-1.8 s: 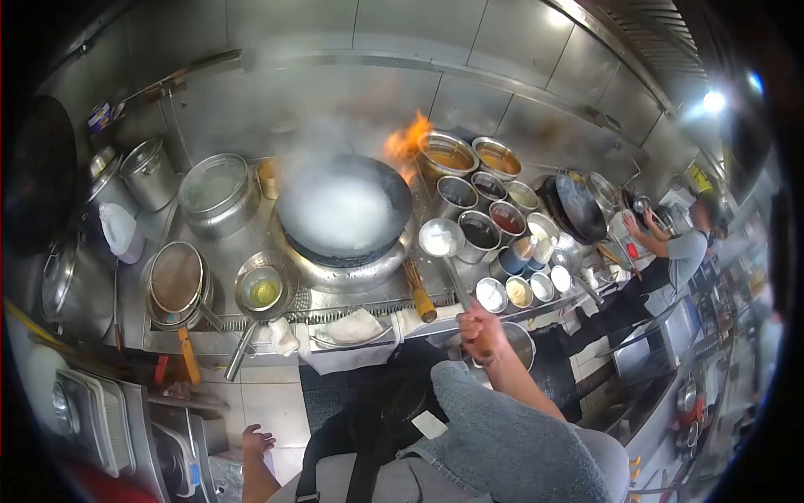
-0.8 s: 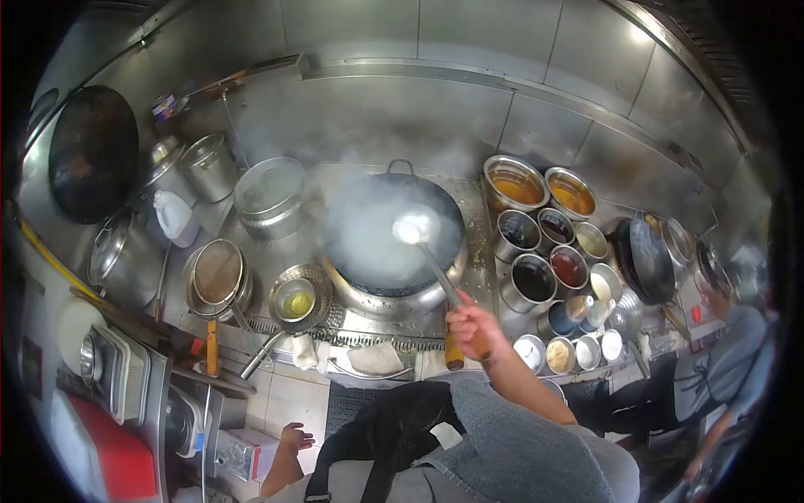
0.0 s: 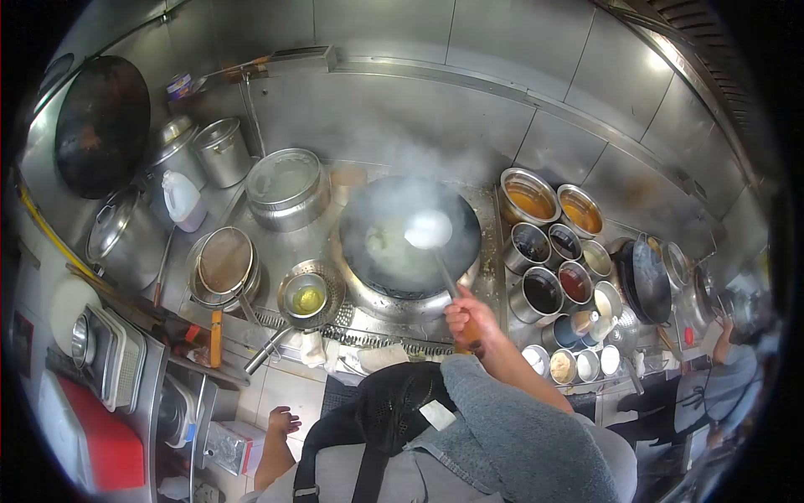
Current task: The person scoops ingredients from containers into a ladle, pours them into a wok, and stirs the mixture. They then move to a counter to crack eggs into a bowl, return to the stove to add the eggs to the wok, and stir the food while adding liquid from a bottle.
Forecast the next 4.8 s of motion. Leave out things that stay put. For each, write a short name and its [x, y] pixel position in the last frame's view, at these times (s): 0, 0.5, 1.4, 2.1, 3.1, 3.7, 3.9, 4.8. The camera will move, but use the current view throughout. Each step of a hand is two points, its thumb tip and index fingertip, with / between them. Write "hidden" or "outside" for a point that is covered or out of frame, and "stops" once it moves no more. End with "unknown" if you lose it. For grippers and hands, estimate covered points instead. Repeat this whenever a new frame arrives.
long steel ladle with wooden handle: [445, 270] [438, 269] [437, 266] [434, 267] [437, 263] [427, 276] [437, 253] [439, 254]
left hand: [288, 413]/[287, 402] [279, 427]/[279, 417] [280, 430]/[280, 420] [283, 434]/[283, 423] [285, 437]/[286, 428] [289, 444]/[290, 434] [289, 440]/[290, 430] [293, 438]/[292, 427]
right hand: [455, 297]/[455, 281] [446, 297]/[446, 281] [447, 295]/[448, 278] [440, 311]/[445, 284] [432, 318]/[443, 283] [443, 310]/[448, 285] stops

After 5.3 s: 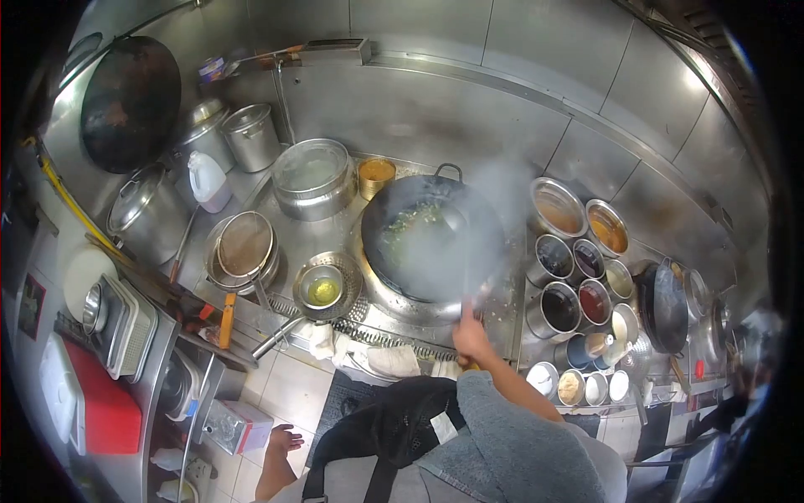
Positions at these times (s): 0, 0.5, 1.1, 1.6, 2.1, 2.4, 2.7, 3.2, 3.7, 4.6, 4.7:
long steel ladle with wooden handle: [466, 267] [472, 267] [455, 279] [462, 268] [454, 252] [446, 284] [484, 276] [474, 266] [457, 278] [379, 195] [353, 189]
left hand: [291, 433]/[291, 423] [292, 427]/[293, 416] [296, 432]/[299, 422] [299, 428]/[302, 424] [299, 430]/[300, 423] [299, 429]/[300, 424] [302, 426]/[303, 420] [306, 418]/[310, 410] [301, 427]/[304, 420] [289, 436]/[295, 433] [281, 428]/[285, 428]
right hand: [460, 323]/[469, 293] [464, 333]/[478, 301] [476, 324]/[478, 301] [474, 320]/[477, 292] [462, 311]/[468, 282] [486, 326]/[470, 308] [508, 336]/[506, 305] [499, 329]/[498, 296] [492, 336]/[486, 304] [386, 249]/[397, 218] [361, 228]/[371, 201]

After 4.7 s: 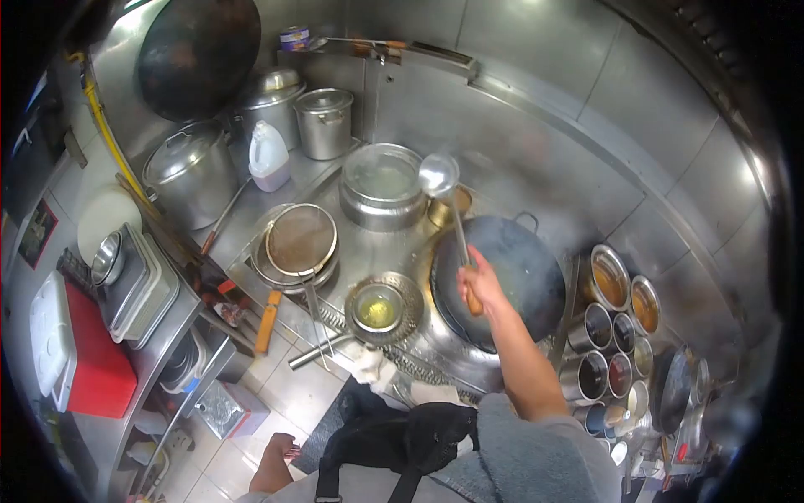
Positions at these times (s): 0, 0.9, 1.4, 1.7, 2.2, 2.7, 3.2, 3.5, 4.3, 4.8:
long steel ladle with wooden handle: [457, 226] [427, 185] [546, 264] [670, 382] [648, 438] [648, 439] [651, 435] [652, 436] [666, 418] [574, 345]
left hand: [293, 436]/[296, 435] [197, 313]/[198, 312] [429, 270]/[440, 263] [568, 393]/[572, 394] [640, 406]/[641, 401] [632, 406]/[632, 401] [631, 407]/[630, 402] [630, 406]/[630, 401] [609, 362]/[615, 356] [453, 360]/[471, 342]
right hand: [459, 271]/[471, 244] [438, 243]/[446, 212] [530, 332]/[546, 301] [625, 435]/[639, 418] [621, 476]/[636, 462] [625, 483]/[640, 464] [638, 470]/[637, 459] [630, 467]/[636, 457] [648, 450]/[654, 435] [567, 399]/[570, 377]

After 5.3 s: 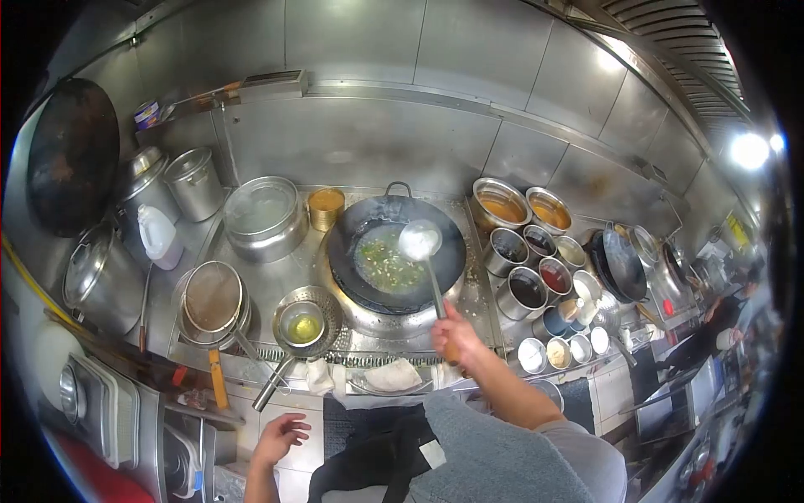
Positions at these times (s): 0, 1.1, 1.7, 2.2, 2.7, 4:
left hand: [296, 433]/[303, 415] [329, 441]/[331, 435] [369, 410]/[366, 410] [351, 429]/[349, 423] [482, 384]/[485, 355] [307, 431]/[320, 421]
right hand: [435, 320]/[442, 299] [457, 325]/[453, 299] [432, 333]/[441, 302] [459, 322]/[457, 297] [459, 309]/[453, 287] [436, 329]/[445, 299]

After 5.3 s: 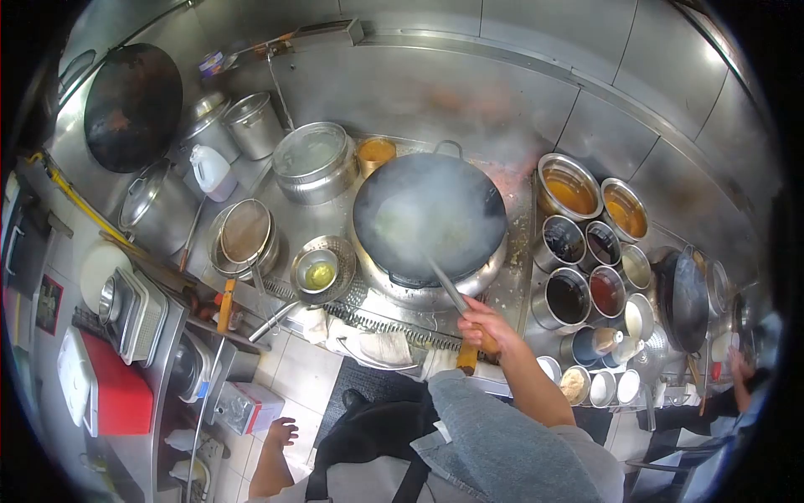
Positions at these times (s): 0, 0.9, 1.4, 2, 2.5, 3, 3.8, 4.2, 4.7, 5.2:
long steel ladle with wooden handle: [440, 274] [421, 284] [422, 250] [422, 245] [422, 226] [313, 159] [357, 126] [590, 185] [657, 364] [653, 360]
left hand: [295, 426]/[295, 418] [288, 399]/[297, 392] [288, 373]/[296, 371] [267, 408]/[273, 407] [279, 380]/[284, 372] [290, 418]/[296, 411] [157, 300]/[158, 288] [368, 300]/[383, 303] [634, 319]/[636, 311] [631, 325]/[630, 320]
right hand: [466, 314]/[460, 293] [460, 379]/[462, 331] [446, 318]/[442, 275] [422, 301]/[444, 274] [439, 296]/[445, 256] [319, 195]/[322, 169] [361, 168]/[376, 143] [557, 289]/[574, 260] [628, 415]/[644, 403] [632, 424]/[648, 397]

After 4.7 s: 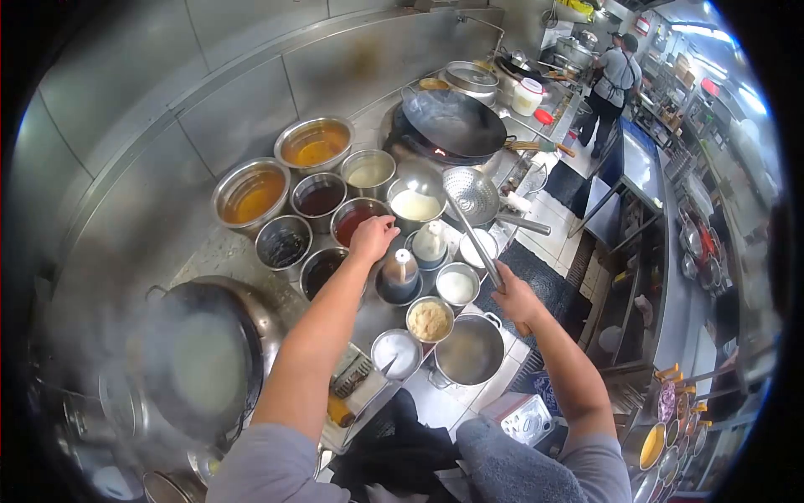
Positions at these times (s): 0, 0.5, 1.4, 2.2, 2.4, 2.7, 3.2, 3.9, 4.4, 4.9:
long steel ladle with wooden handle: [465, 226] [460, 223] [466, 211] [245, 395] [216, 421] [212, 393] [203, 425] [186, 385] [221, 415] [216, 404]
left hand: [396, 226]/[392, 215] [411, 218]/[405, 216] [303, 361]/[304, 343] outside/[202, 494] outside outside outside outside outside outside
right hand: [496, 294]/[499, 262] [513, 287]/[498, 250] [481, 291]/[483, 254] [316, 440]/[296, 410] [280, 468]/[259, 433] [269, 433]/[247, 403] [263, 472]/[237, 439] [248, 416]/[215, 390] [254, 427]/[245, 400] [254, 439]/[238, 403]

